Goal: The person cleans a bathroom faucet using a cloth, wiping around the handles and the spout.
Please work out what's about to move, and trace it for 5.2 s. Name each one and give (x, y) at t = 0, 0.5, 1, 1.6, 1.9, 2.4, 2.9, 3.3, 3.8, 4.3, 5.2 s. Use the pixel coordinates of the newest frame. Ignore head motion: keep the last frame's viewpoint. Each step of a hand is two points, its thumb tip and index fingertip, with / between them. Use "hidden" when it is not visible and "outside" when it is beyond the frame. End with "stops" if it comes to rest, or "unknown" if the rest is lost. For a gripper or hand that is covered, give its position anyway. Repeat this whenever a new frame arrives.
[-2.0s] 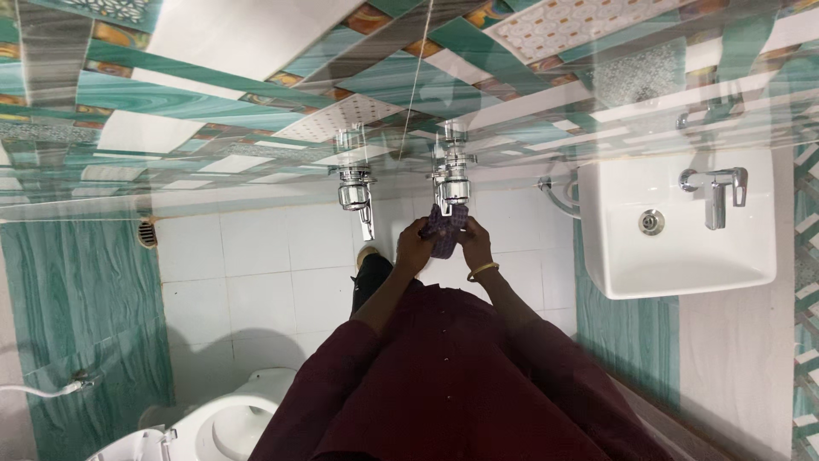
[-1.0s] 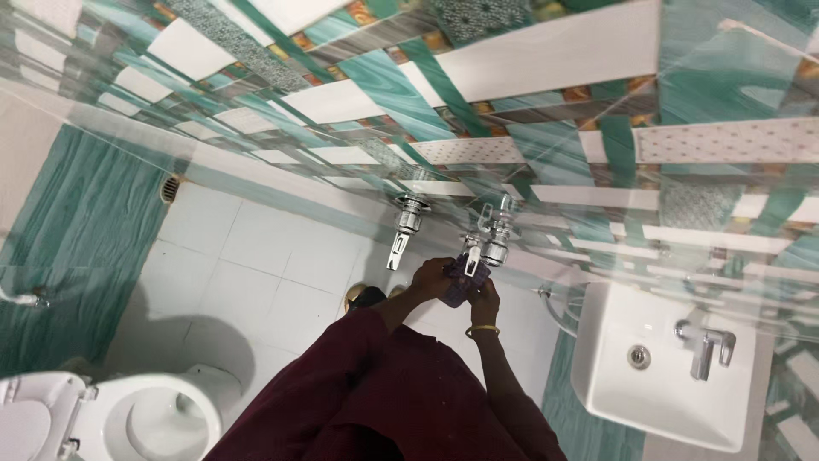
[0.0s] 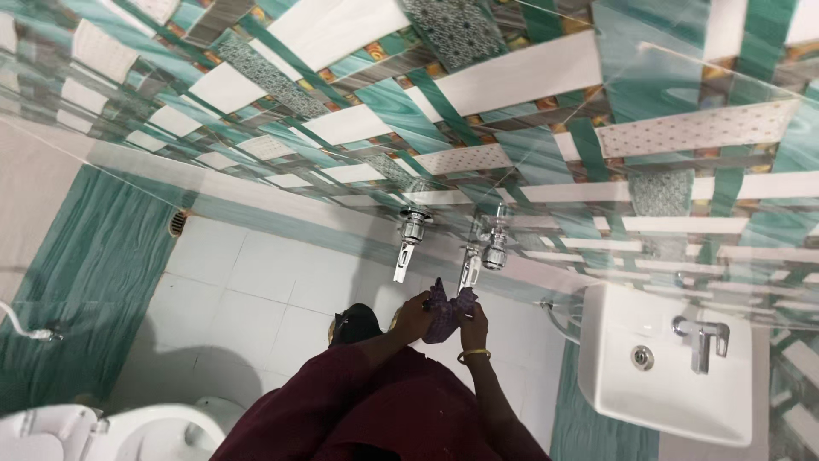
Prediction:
purple checkered cloth: (445, 312) (450, 310) (423, 315) (429, 247) (427, 254) (427, 257) (424, 257) (425, 265) (446, 216) (453, 217) (439, 207)
left hand: (440, 307)/(435, 297) (436, 329)/(428, 316) (427, 309)/(419, 297) (416, 247)/(413, 236) (425, 250)/(423, 241) (424, 252)/(426, 241) (423, 247)/(421, 236) (422, 259)/(417, 241) (427, 218)/(438, 226) (436, 210)/(439, 212) (416, 196)/(435, 214)
right hand: (456, 306)/(461, 301) (453, 315)/(456, 308) (437, 313)/(441, 310) (440, 251)/(444, 248) (433, 249)/(440, 248) (436, 250)/(440, 247) (431, 248)/(435, 244) (451, 253)/(450, 252) (434, 218)/(455, 215) (450, 217)/(459, 221) (432, 211)/(447, 214)

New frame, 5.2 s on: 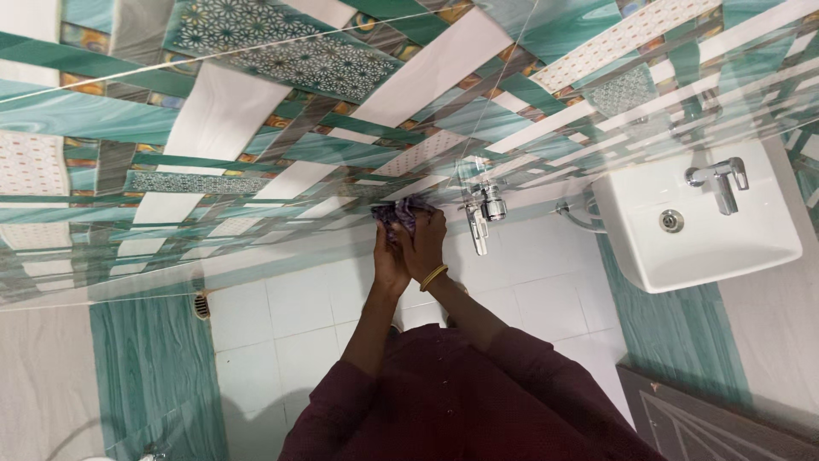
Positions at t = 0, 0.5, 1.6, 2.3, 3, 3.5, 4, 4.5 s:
purple checkered cloth: (403, 215) (414, 215) (416, 217) (446, 233) (482, 195) (471, 203) (471, 244) (448, 307)
left hand: (377, 224)/(405, 219) (409, 231)/(403, 220) (449, 242)/(407, 224) (430, 251)/(439, 243) (504, 218)/(484, 193) (459, 235)/(472, 229) (458, 279)/(459, 274) (440, 335)/(441, 334)
right hand: (400, 225)/(413, 217) (404, 230)/(419, 219) (410, 224)/(412, 214) (442, 237)/(451, 228) (470, 204)/(471, 197) (454, 209)/(470, 193) (467, 230)/(488, 213) (442, 295)/(459, 269)

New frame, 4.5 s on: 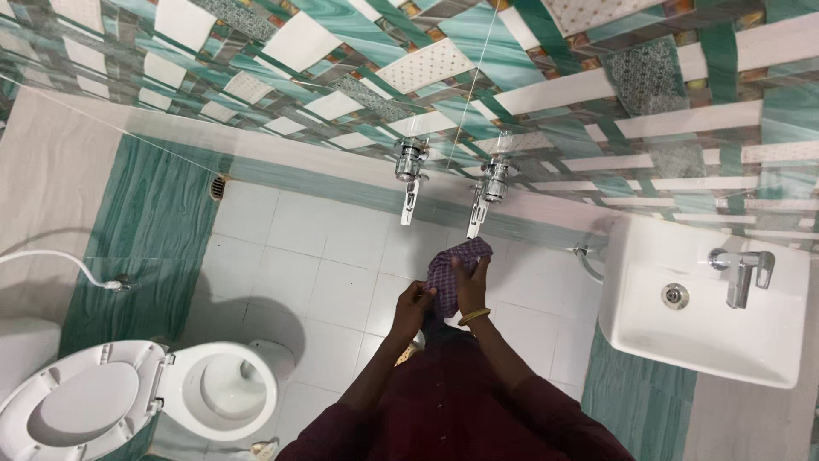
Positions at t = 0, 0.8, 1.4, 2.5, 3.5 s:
purple checkered cloth: (452, 273) (368, 352) (259, 413) (179, 458) outside
left hand: (433, 290)/(433, 292) (364, 360)/(356, 340) (257, 413)/(245, 408) (150, 445)/(160, 443) outside
right hand: (452, 259)/(480, 247) (372, 344)/(376, 319) (268, 407)/(283, 370) (202, 427)/(188, 432) (148, 447)/outside

